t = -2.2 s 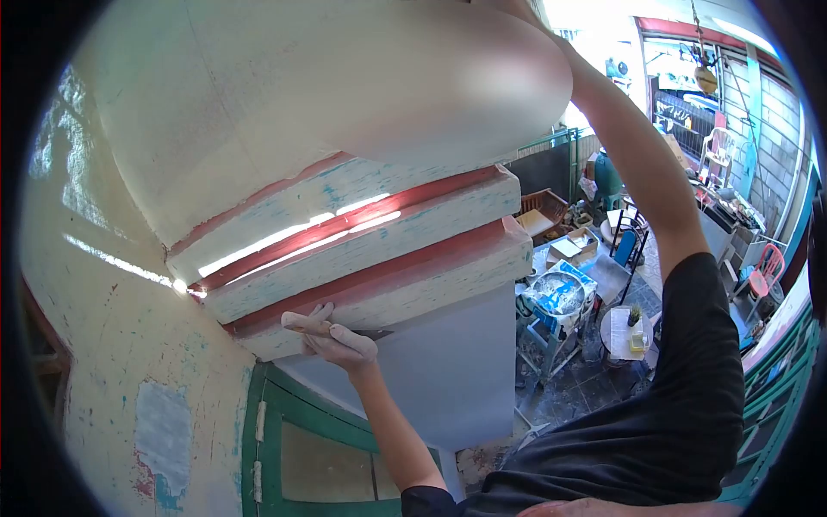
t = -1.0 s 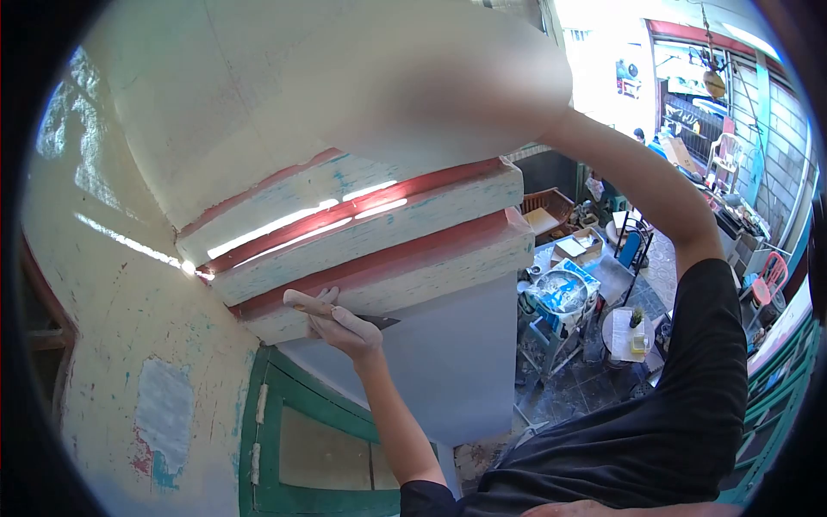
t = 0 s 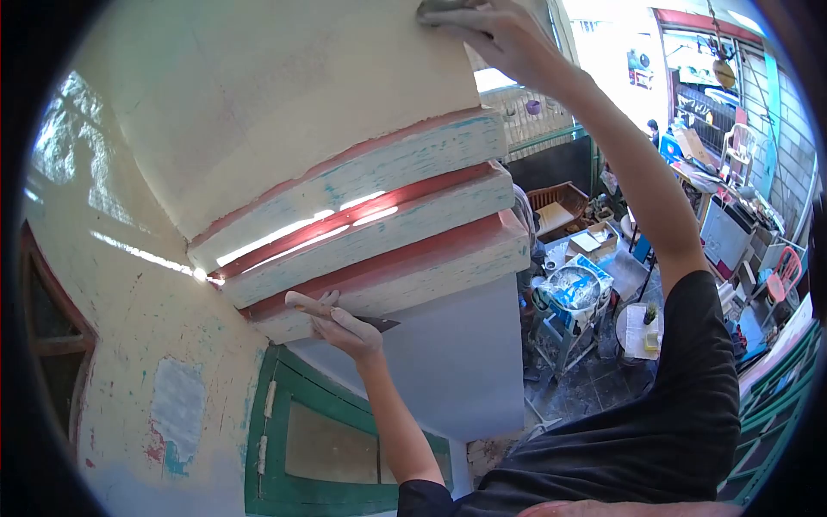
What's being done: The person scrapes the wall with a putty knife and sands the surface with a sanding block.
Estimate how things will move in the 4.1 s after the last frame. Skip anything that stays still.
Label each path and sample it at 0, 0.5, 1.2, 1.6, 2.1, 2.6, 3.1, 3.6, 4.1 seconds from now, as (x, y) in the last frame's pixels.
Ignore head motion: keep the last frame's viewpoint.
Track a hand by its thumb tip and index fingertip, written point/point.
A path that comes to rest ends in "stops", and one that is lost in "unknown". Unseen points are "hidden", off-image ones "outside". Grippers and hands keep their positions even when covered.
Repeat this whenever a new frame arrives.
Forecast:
worn folded sandpaper pad: (450, 13) (477, 88) (485, 83) (462, 36) (475, 45) (482, 55) (464, 24) stops
left hand: (336, 312)/(330, 292) (336, 311)/(320, 291) (337, 313)/(310, 292) (334, 311)/(290, 300) (334, 314)/(291, 303) (333, 315)/(298, 298) (332, 314)/(321, 292) (334, 314)/(303, 293) (334, 313)/(328, 292)
right hand: (437, 32)/(430, 15) (479, 103)/(472, 91) (465, 92)/(503, 87) (438, 46)/(480, 32) (445, 57)/(484, 40) (461, 70)/(492, 52) (447, 10)/(486, 0) (434, 5)/outside (439, 15)/(477, 7)

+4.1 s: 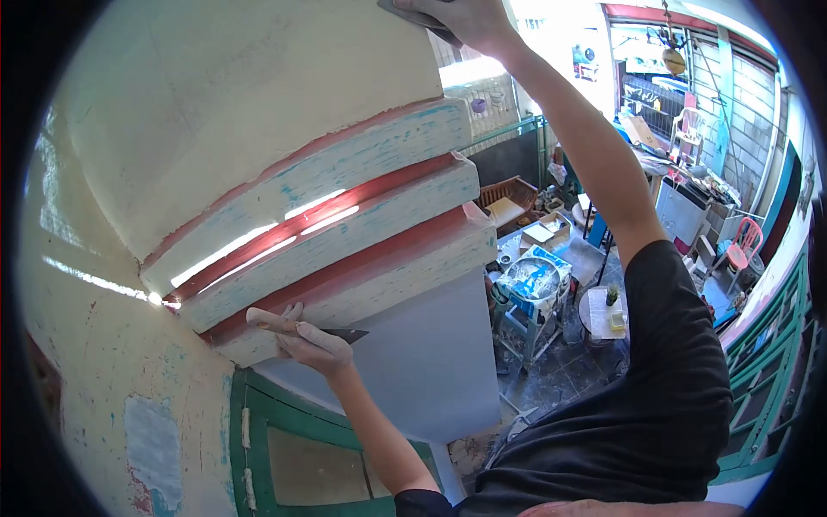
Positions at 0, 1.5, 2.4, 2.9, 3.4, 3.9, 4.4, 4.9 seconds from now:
wooden-handled putty knife: (302, 330) (303, 329) (302, 326) (308, 328) (385, 369) (437, 411) (427, 452) (438, 453)
worn folded sandpaper pad: (421, 16) (315, 111) (207, 149) (512, 85) (515, 309) (461, 374) (443, 417) (438, 414)
left hand: (301, 327)/(291, 305) (302, 326)/(292, 306) (302, 325)/(293, 306) (308, 325)/(286, 306) (387, 363)/(369, 351) (445, 403)/(439, 408) (428, 446)/(422, 451) (436, 443)/(435, 456)
right hand: (403, 4)/outside (314, 126)/(319, 88) (211, 158)/(203, 123) (489, 95)/(518, 73) (503, 320)/(517, 304) (464, 400)/(450, 357) (444, 426)/(429, 411) (429, 412)/(421, 414)

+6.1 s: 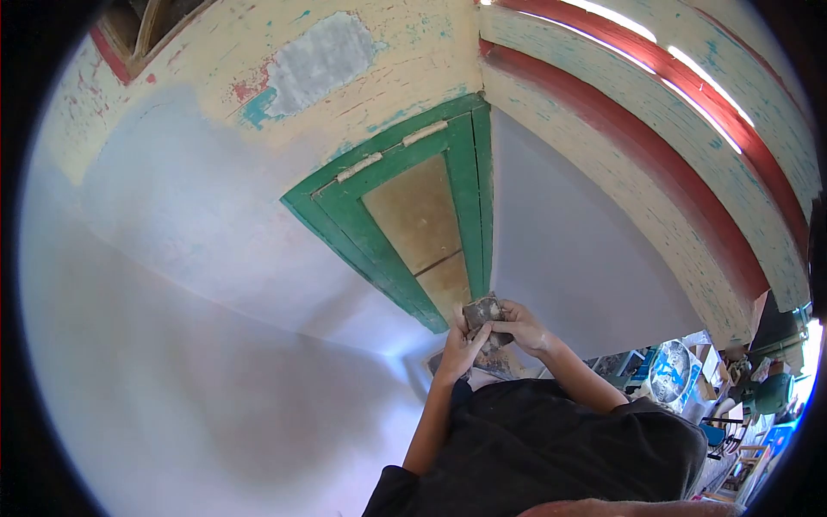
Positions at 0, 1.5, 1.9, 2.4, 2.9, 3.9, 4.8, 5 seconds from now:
wooden-handled putty knife: (460, 326) (465, 350) (456, 348) hidden hidden hidden (433, 344) (435, 347)
worn folded sandpaper pad: (486, 319) (488, 351) (475, 340) (481, 350) (478, 366) (439, 360) (458, 344) (464, 346)
left hand: (485, 324)/(481, 308) (488, 367)/(484, 340) (472, 353)/(470, 339) (478, 364)/(482, 351) (480, 387)/(473, 362) (451, 370)/(435, 351) (457, 348)/(435, 351) (461, 346)/(438, 353)
right hand: (488, 325)/(481, 310) (482, 370)/(479, 347) (472, 352)/(468, 327) (467, 358)/(469, 354) (464, 378)/(468, 374) (439, 380)/(431, 354) (461, 339)/(468, 334) (468, 339)/(472, 333)

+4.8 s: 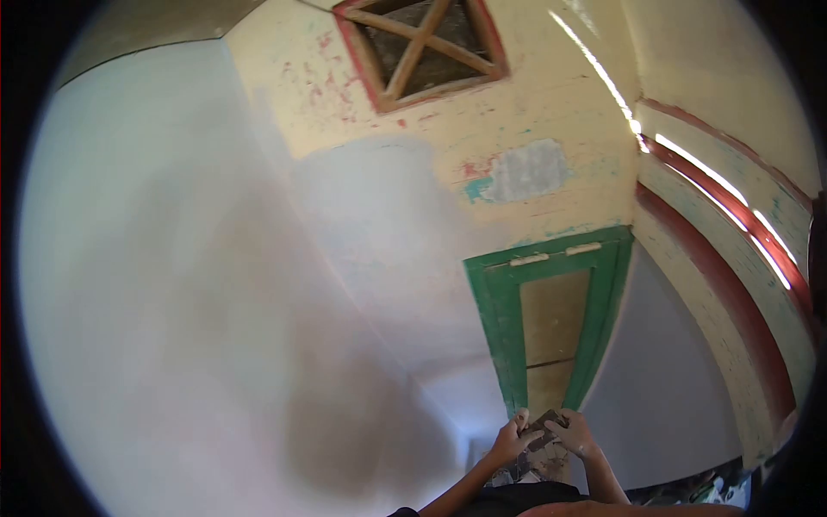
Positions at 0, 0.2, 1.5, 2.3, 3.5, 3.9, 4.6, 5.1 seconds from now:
wooden-handled putty knife: (522, 421) (524, 423) (560, 409) (566, 396) (560, 405) (575, 411) (602, 432) (597, 406)
worn folded sandpaper pad: (543, 428) (547, 430) (585, 426) (587, 411) (583, 417) (597, 428) (622, 450) (609, 434)
left hand: (540, 432)/(521, 428) (545, 430)/(524, 429) (581, 423)/(562, 421) (582, 406)/(563, 405) (578, 415)/(559, 414) (593, 423)/(575, 420) (618, 445)/(602, 438) (612, 417)/(605, 402)
right hand: (548, 423)/(554, 422) (554, 425)/(559, 422) (585, 426)/(589, 415) (592, 403)/(590, 400) (585, 407)/(583, 405) (599, 420)/(600, 415) (627, 442)/(632, 434) (612, 427)/(630, 414)

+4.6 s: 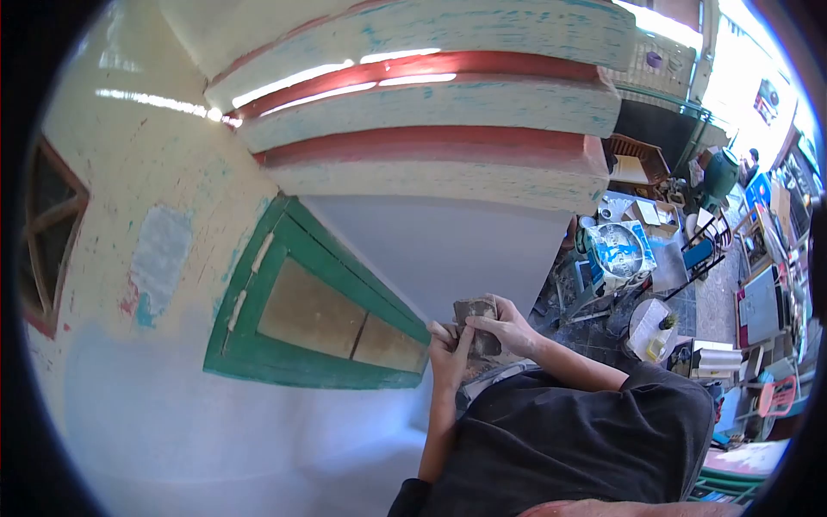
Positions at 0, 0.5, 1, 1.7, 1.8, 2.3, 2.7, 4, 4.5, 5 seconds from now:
wooden-handled putty knife: (445, 336) (411, 334) (416, 342) (402, 355) (402, 356) (406, 358) (423, 358) (449, 312) (462, 266) (491, 204)
worn folded sandpaper pad: (477, 326) (448, 336) (447, 323) (429, 333) (429, 334) (423, 335) (406, 326) (321, 260) (344, 191) (336, 187)
left hand: (469, 326)/(452, 338) (431, 326)/(412, 324) (436, 331)/(413, 321) (415, 331)/(404, 353) (415, 331)/(405, 355) (406, 334)/(409, 352) (383, 344)/(385, 328) (328, 259)/(313, 248) (368, 196)/(346, 184) (356, 192)/(335, 179)
right hand: (469, 321)/(465, 310) (441, 332)/(442, 305) (440, 317)/(438, 298) (457, 334)/(444, 308) (454, 348)/(438, 331) (451, 384)/(432, 344) (444, 380)/(428, 349) (455, 326)/(448, 322) (467, 289)/(458, 274) (476, 204)/(473, 159)

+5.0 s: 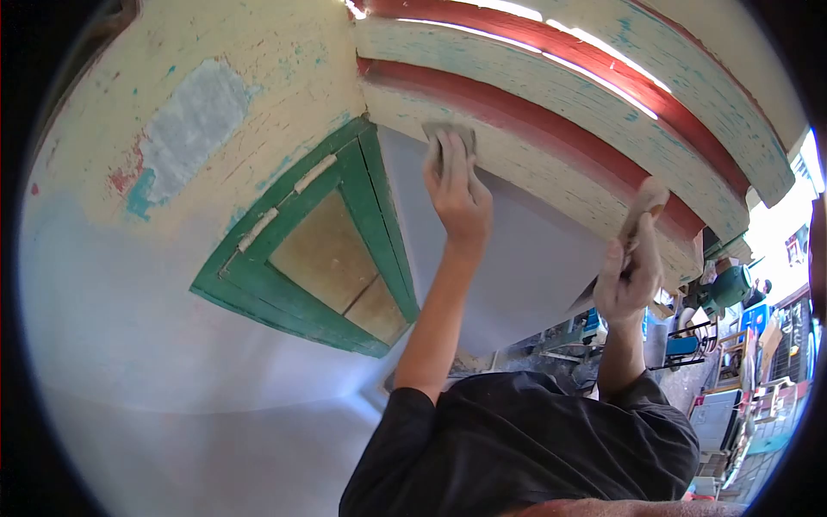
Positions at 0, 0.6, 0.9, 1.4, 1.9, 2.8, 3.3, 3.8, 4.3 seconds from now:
wooden-handled putty knife: (623, 248) (624, 217) (616, 218) (616, 218) (616, 217) (617, 216) (618, 217) (621, 226) (521, 279)
worn folded sandpaper pad: (450, 141) (430, 125) (454, 152) (449, 150) (451, 151) (475, 166) (440, 179) (429, 238) (462, 272)
left hand: (467, 157)/(453, 132) (445, 143)/(434, 117) (475, 167)/(459, 146) (471, 152)/(457, 143) (472, 150)/(462, 140) (497, 164)/(488, 153) (409, 163)/(416, 161) (381, 215)/(402, 213) (434, 245)/(448, 246)
right hand: (604, 239)/(629, 200) (625, 203)/(624, 180) (620, 204)/(617, 178) (620, 202)/(617, 177) (621, 203)/(616, 178) (622, 204)/(615, 178) (621, 207)/(616, 180) (621, 216)/(620, 193) (468, 306)/(483, 260)

